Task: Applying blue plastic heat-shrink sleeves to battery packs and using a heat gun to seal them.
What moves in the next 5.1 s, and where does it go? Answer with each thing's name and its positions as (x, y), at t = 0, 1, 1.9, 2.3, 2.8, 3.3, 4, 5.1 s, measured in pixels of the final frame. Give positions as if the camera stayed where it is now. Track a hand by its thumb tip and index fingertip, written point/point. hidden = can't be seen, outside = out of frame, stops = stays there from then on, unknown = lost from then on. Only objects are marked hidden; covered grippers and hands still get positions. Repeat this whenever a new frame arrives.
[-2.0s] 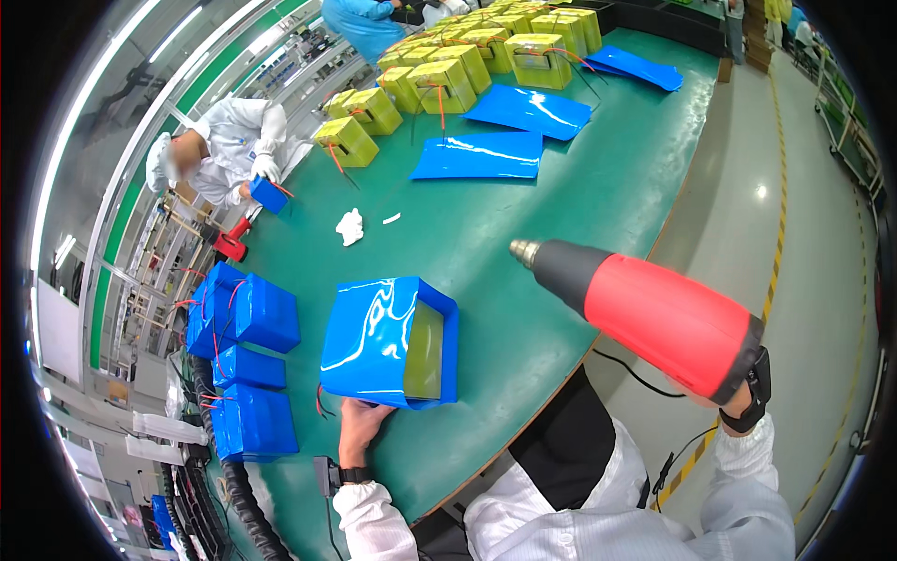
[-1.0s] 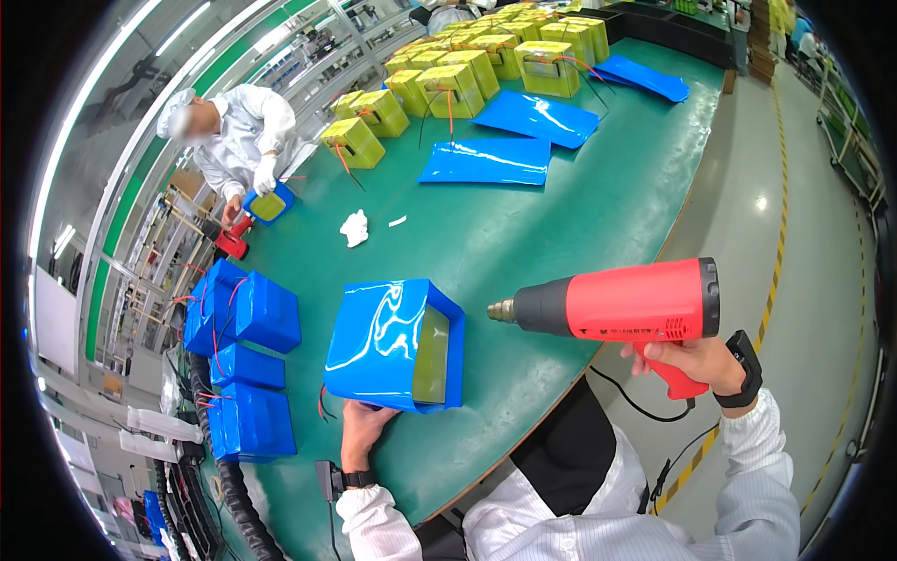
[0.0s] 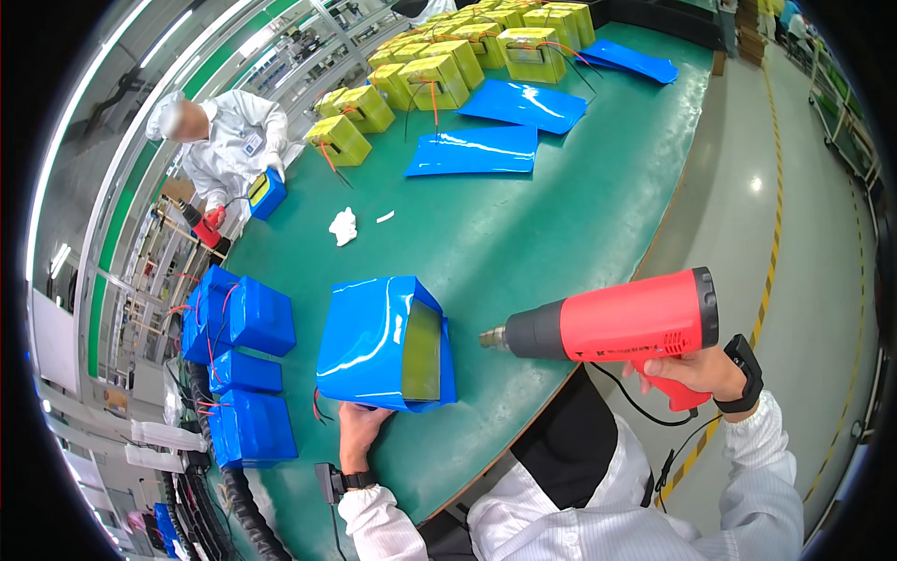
red and black heat gun: (619, 323) (621, 383) (639, 397) (654, 397) (657, 386) (629, 321) (601, 280) (593, 270)
left hand: (396, 400)/(387, 390) (393, 400)/(385, 390) (343, 400)/(351, 370) (344, 393)/(367, 368) (347, 390)/(362, 377) (346, 388)/(366, 375) (337, 396)/(354, 378) (331, 407)/(343, 382)
right hand: (642, 368)/(628, 347) (647, 431)/(646, 416) (685, 432)/(681, 374) (683, 436)/(682, 380) (677, 430)/(680, 378) (655, 404)/(652, 367) (642, 358)/(626, 323) (609, 326)/(591, 300)

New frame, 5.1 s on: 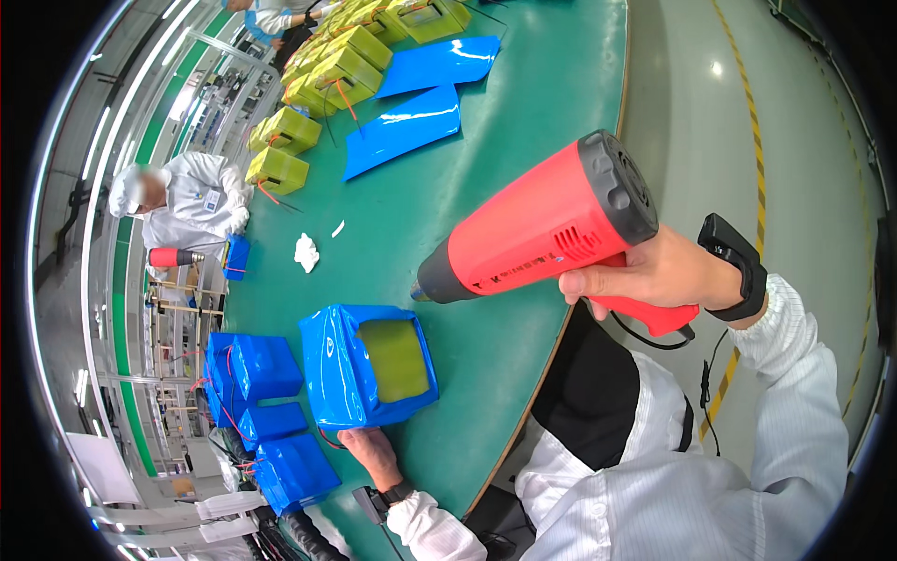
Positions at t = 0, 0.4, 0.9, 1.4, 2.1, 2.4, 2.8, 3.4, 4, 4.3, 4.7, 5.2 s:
red and black heat gun: (533, 229) (532, 227) (529, 205) (541, 198) (591, 226) (649, 186) (719, 194) (681, 240) (682, 266) (664, 267) (651, 262) (638, 287)
battery pack in blue heat-shrink sleeve: (369, 366) (364, 370) (364, 371) (364, 369) (368, 363) (389, 364) (392, 297) (385, 295) (394, 302) (396, 301) (393, 301) (387, 304)
left hand: (348, 431)/(353, 403) (349, 428)/(350, 403) (347, 426)/(349, 399) (349, 425)/(351, 400) (381, 419)/(368, 408) (433, 423)/(428, 423) (533, 307)/(467, 264) (439, 325)/(437, 275) (298, 216)/(343, 224) (292, 201)/(332, 234) (288, 191)/(326, 231) (289, 185)/(328, 223)
right hand: (566, 291)/(545, 260) (563, 291)/(543, 264) (566, 241)/(543, 244) (585, 221)/(554, 244) (639, 263)/(609, 256) (718, 217)/(656, 222) (737, 264)/(720, 259) (692, 296)/(688, 286) (703, 315)/(695, 302) (679, 324)/(673, 314) (666, 317)/(662, 301) (655, 343)/(650, 331)

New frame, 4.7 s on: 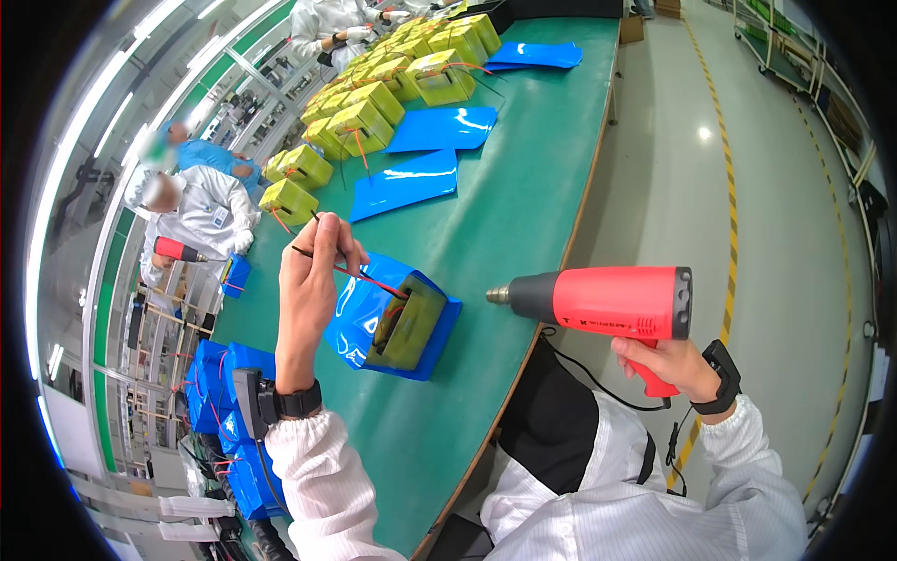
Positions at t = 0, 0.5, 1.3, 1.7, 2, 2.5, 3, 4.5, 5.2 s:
red and black heat gun: (603, 300) (591, 320) (563, 385) (547, 426) (536, 445) (510, 485) (594, 317) (450, 227) (435, 140)
battery pack in blue heat-shrink sleeve: (392, 314) (388, 316) (381, 315) (378, 316) (370, 321) (369, 326) (368, 329) (368, 331) (363, 326)
left hand: (328, 214)/(349, 251) (330, 209)/(352, 245) (332, 209)/(353, 240) (336, 209)/(358, 243) (339, 212)/(363, 244) (354, 212)/(373, 242) (363, 217)/(379, 244) (337, 238)/(367, 253) (472, 392)/(461, 387)
right hand: (615, 344)/(614, 333) (605, 364)/(603, 357) (579, 430)/(576, 399) (584, 460)/(571, 418) (575, 452)/(554, 416) (557, 468)/(536, 448) (714, 390)/(699, 303) (538, 343)/(548, 277) (502, 197)/(505, 129)

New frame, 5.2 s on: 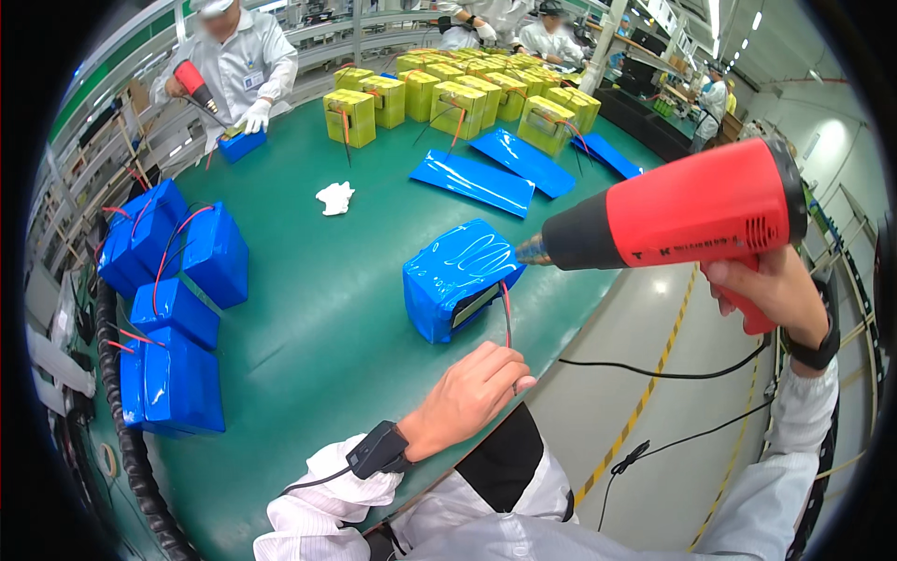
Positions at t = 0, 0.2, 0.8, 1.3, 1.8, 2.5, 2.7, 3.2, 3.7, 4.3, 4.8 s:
red and black heat gun: (680, 213) (660, 188) (642, 158) (669, 213) (660, 244) (642, 282) (641, 294) (622, 316) (617, 323) (669, 328) (681, 328)
battery pack in blue heat-shrink sleeve: (461, 278) (463, 278) (465, 277) (473, 270) (486, 271) (493, 278) (494, 280) (496, 282) (497, 280) (459, 278) (456, 290)
left hand: (526, 383)/(521, 375) (525, 380)/(522, 373) (513, 370)/(511, 371) (497, 360)/(494, 370) (481, 361)/(479, 369) (475, 360)/(463, 369) (472, 360)/(463, 369) (468, 353)/(455, 361) (495, 375)/(475, 375) (421, 303)/(412, 255) (460, 337)/(420, 301)
right hand: (711, 268)/(708, 237) (693, 238)/(687, 218) (677, 187)/(672, 184) (693, 238)/(683, 248) (676, 275)/(662, 275) (652, 312)/(639, 310) (649, 326)/(635, 322) (630, 350)/(616, 343) (623, 358)/(614, 353) (678, 355)/(653, 358) (686, 355)/(666, 355)

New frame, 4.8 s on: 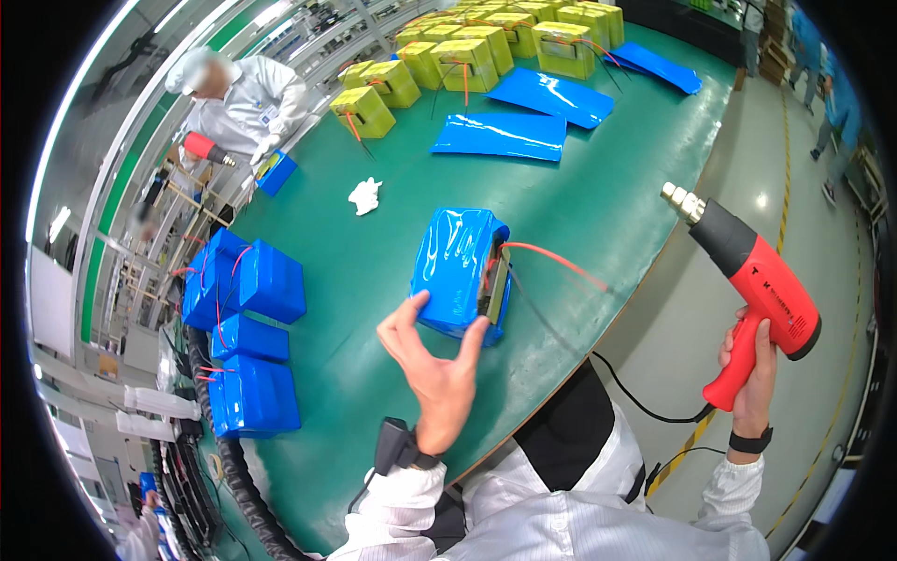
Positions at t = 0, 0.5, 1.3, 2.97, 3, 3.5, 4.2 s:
red and black heat gun: (760, 276) (818, 160) (843, 233) (756, 237) (752, 235) (768, 266) (802, 299)
battery pack in blue heat-shrink sleeve: (461, 273) (486, 289) (511, 298) (510, 322) stops
left hand: (478, 323)/(420, 295) (542, 395)/(539, 355) (504, 329)/(438, 279) (418, 334)/(430, 328) (417, 334)/(430, 328) (420, 334)/(432, 330) (404, 334)/(418, 331)
right hand: (766, 316)/(744, 312) (836, 235)/(820, 219) (852, 332)/(851, 296) (796, 353)/(810, 276) (795, 353)/(808, 274) (804, 376)/(818, 313) (816, 396)/(832, 340)

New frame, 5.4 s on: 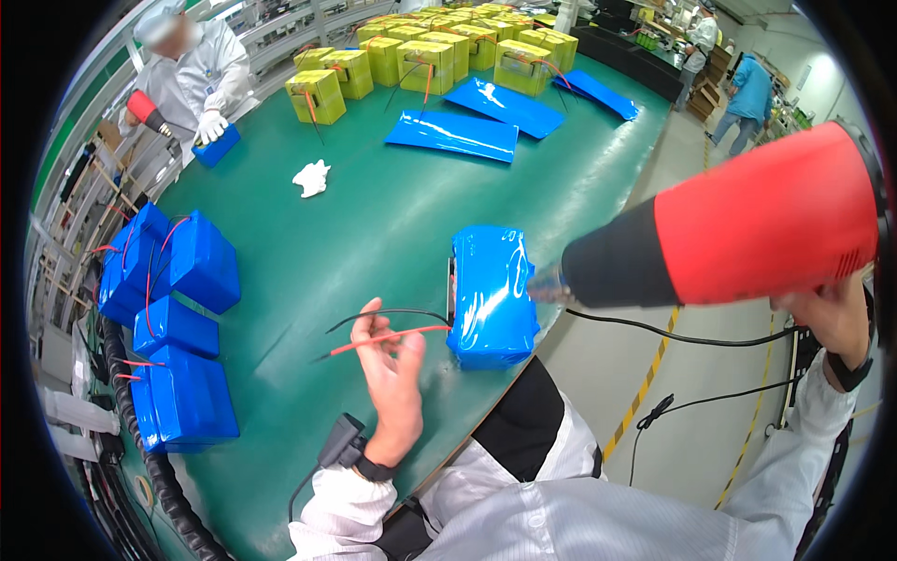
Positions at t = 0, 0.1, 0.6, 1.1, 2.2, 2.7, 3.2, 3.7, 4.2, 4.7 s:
red and black heat gun: (736, 229) (741, 173) (724, 47) (662, 84) (608, 68) (654, 106) (627, 96) (598, 92) (610, 91) (649, 104)
battery pack in blue heat-shrink sleeve: (491, 296) (484, 298) (468, 297) (452, 295) stops
left hand: (422, 336)/(380, 302) (494, 376)/(390, 318) (483, 363)/(396, 311) (425, 361)/(386, 294) (433, 360)/(381, 294) (431, 360)/(381, 295) (433, 359)/(385, 295) (434, 360)/(388, 294) (414, 363)/(383, 296) (432, 358)/(391, 298)
right hand: (777, 300)/(779, 271) (774, 248)/(781, 202) (759, 103)/(764, 83) (716, 124)/(720, 76) (667, 103)/(681, 80) (706, 145)/(723, 98) (696, 160)/(704, 108) (680, 159)/(691, 94) (692, 151)/(707, 83) (722, 162)/(726, 115)

